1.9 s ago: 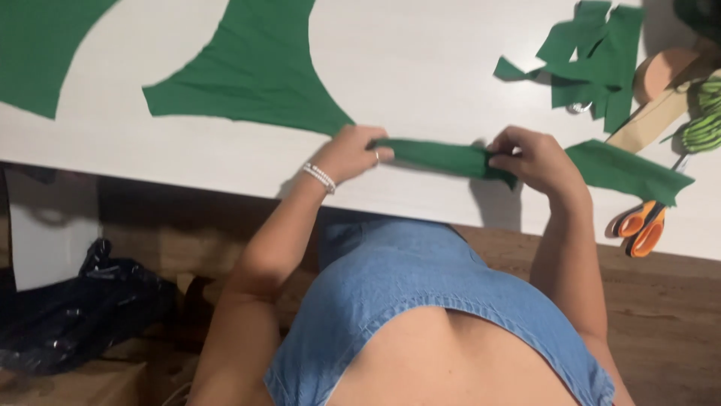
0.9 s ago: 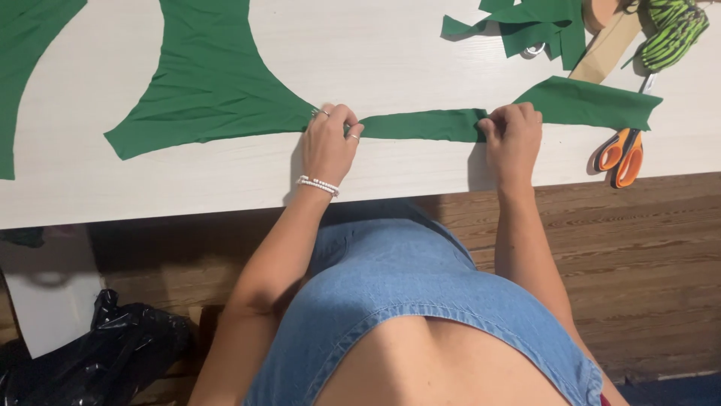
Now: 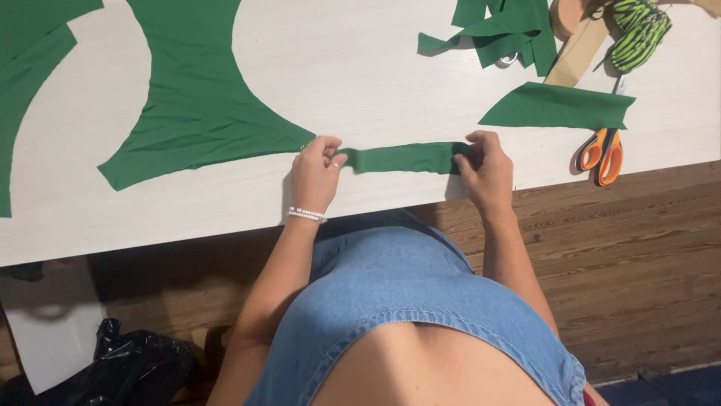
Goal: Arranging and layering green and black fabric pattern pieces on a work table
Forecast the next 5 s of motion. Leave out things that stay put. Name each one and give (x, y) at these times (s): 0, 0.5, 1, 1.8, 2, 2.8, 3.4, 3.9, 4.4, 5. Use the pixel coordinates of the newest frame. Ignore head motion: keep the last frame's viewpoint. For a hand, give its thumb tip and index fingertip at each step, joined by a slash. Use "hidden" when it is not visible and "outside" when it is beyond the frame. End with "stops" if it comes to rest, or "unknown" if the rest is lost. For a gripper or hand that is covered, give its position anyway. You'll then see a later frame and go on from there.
short tapered green fabric strip: (403, 158) (422, 140) (413, 132) (404, 131) stops
long tapered green fabric strip: hidden hidden hidden hidden (442, 7) (484, 69) (562, 79) (528, 50) (490, 20) outside
long straight green fabric strip: (518, 34) (518, 34) (518, 34) (518, 34) (518, 34) (351, 4) hidden hidden outside outside
long straight green fabric strip: (464, 36) (464, 36) outside outside outside outside stops
left hand: (343, 157)/(338, 145) (383, 84)/(381, 63) outside outside (393, 13)/(398, 7) outside unknown
right hand: (461, 159)/(473, 139) (469, 152)/(475, 149) (476, 150)/(474, 154) (437, 3)/(436, 12) (450, 37)/(451, 24) (421, 82)/(422, 87) (649, 10)/outside (561, 8)/outside outside outside

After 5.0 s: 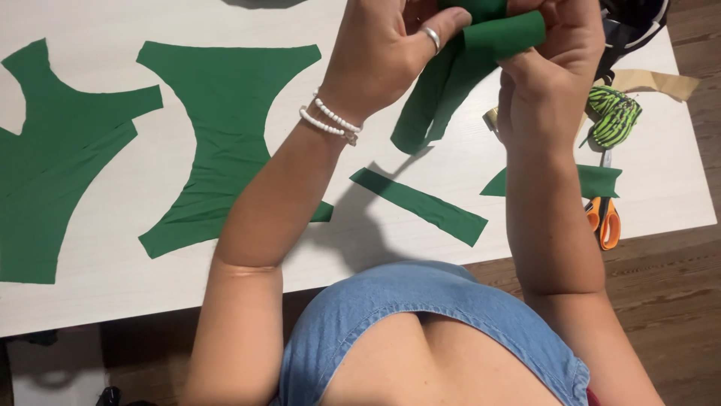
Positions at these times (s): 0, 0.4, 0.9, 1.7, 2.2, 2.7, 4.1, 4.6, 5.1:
long tapered green fabric strip: (462, 68) (480, 86) (510, 65) (518, 67) (497, 64) hidden (427, 174) (406, 160) (381, 143)
long straight green fabric strip: (428, 85) (434, 97) (496, 30) (505, 30) (487, 41) (328, 94) (276, 88) (276, 104) (384, 155)
long straight green fabric strip: (439, 111) (439, 111) (439, 111) (439, 111) (439, 111) (439, 111) (284, 154) (283, 153) (288, 173)
left hand: (463, 15)/(431, 26) (471, 11)/(432, 25) (480, 30)/outside (511, 76)/outside (474, 63)/(464, 13) (280, 81)/(292, 50) (246, 54)/(222, 59) (247, 63)/(249, 45) (414, 142)/(428, 121)
right hand: (497, 45)/(526, 7) (503, 38)/(507, 25) (539, 38)/(547, 23) (537, 39)/(550, 34) (526, 53)/(528, 42) (643, 42)/(649, 45) (498, 154)/(486, 151) unknown

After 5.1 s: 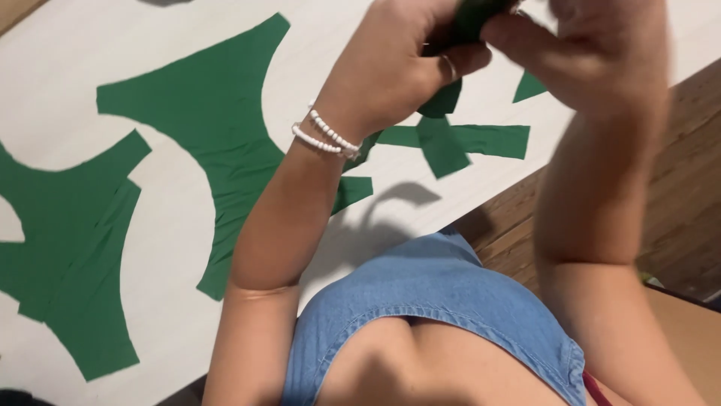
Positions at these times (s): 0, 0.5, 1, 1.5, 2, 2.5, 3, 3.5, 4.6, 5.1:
long tapered green fabric strip: (451, 79) (426, 101) (433, 147) (466, 113) (448, 101) (420, 89) stops
long straight green fabric strip: (434, 96) (362, 70) (287, 166) (287, 166) (287, 166) (330, 153) (389, 133) (404, 117) (397, 34) (399, 15)
long straight green fabric strip: (328, 159) (336, 176) hidden hidden hidden hidden hidden hidden (401, 43) (401, 26)
left hand: (480, 64)/(497, 32) (384, 24)/(385, 33) (358, 133)/(357, 129) (371, 115)/(381, 108) (354, 92)/(359, 80) (347, 122)/(332, 129) (394, 116)/(415, 103) (411, 122)/(417, 89) (294, 63)/(300, 53) (286, 43)/(284, 39)

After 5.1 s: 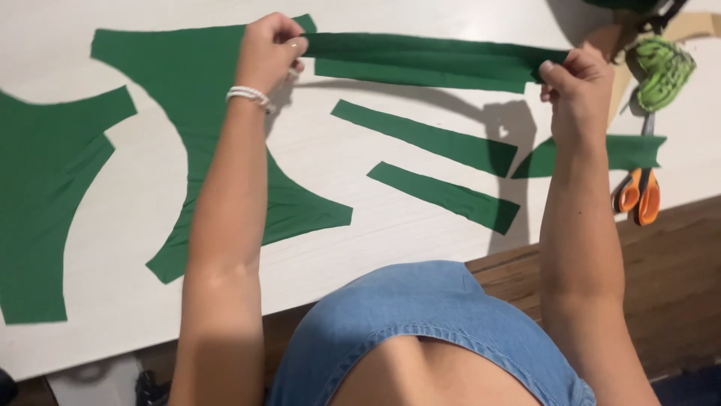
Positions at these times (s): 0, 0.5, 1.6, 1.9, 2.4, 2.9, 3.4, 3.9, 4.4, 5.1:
long straight green fabric strip: (426, 53) (429, 125) (425, 82) (421, 63) (423, 65) (426, 66) (425, 66) (425, 69) (426, 65) (434, 77)
left hand: (304, 45)/(303, 41) (315, 75)/(317, 72) (300, 55)/(299, 46) (300, 54)/(298, 50) (298, 58)/(302, 48) (301, 67)/(304, 48) (304, 65)/(308, 52) (301, 62)/(304, 49) (299, 60)/(305, 49) (347, 110)/(344, 110)
right hand: (540, 68)/(552, 79) (520, 151)/(539, 169) (529, 97)/(532, 108) (522, 63)/(526, 77) (521, 68)/(527, 77) (521, 71)/(531, 74) (526, 70)/(531, 74) (520, 71)/(529, 75) (523, 66)/(532, 73) (498, 156)/(514, 143)

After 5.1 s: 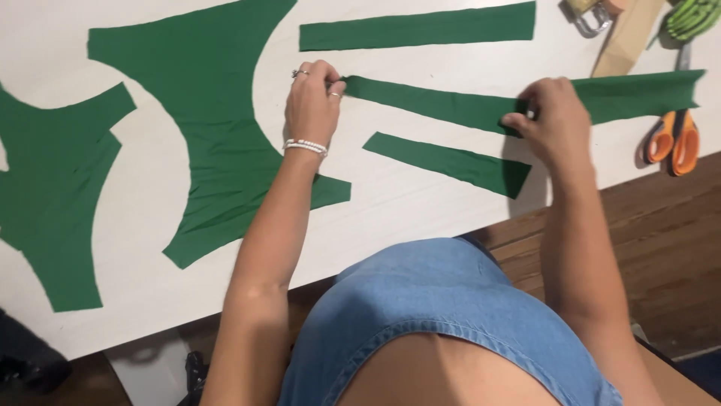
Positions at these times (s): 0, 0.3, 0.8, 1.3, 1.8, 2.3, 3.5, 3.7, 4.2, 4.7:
long tapered green fabric strip: (434, 104) (429, 109) (435, 157) (434, 152) (434, 155) (453, 160) (449, 27) (440, 29) (428, 37) (443, 108)
left hand: (340, 85)/(336, 85) (334, 94)/(327, 81) (344, 131)/(338, 110) (344, 130)/(337, 106) (341, 135)/(333, 103) (390, 145)/(382, 131) (370, 38)/(365, 28) (355, 35)/(357, 23) (333, 36)/(332, 21) (452, 134)/(474, 90)
right hand: (507, 119)/(524, 103) (518, 147)/(537, 137) (517, 180)/(538, 157) (515, 179)/(543, 153) (515, 178)/(544, 157) (513, 181)/(532, 167) (524, 23)/(534, 2) (525, 24)/(533, 4) (525, 29)/(528, 11) (475, 111)/(467, 99)

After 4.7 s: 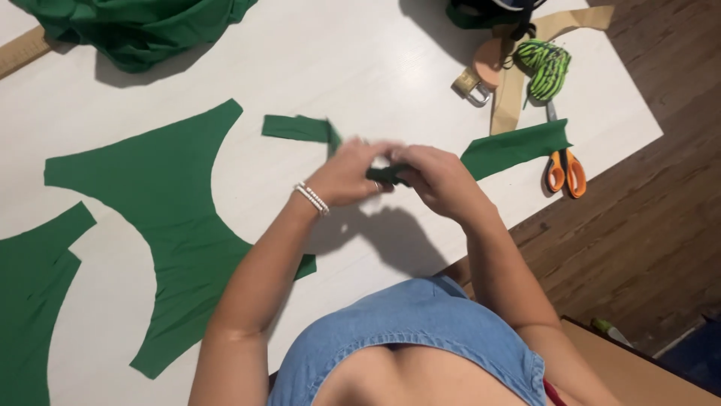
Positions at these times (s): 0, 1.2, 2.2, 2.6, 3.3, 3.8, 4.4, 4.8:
long tapered green fabric strip: (377, 173) outside outside outside outside outside hidden hidden
left hand: (391, 191)/(400, 154) outside outside outside outside outside (82, 362)/(41, 347) (139, 352)/(102, 336)
right hand: (405, 170)/(396, 162) (276, 394)/(254, 399) outside outside outside outside outside/(316, 393) (275, 389)/(268, 352)

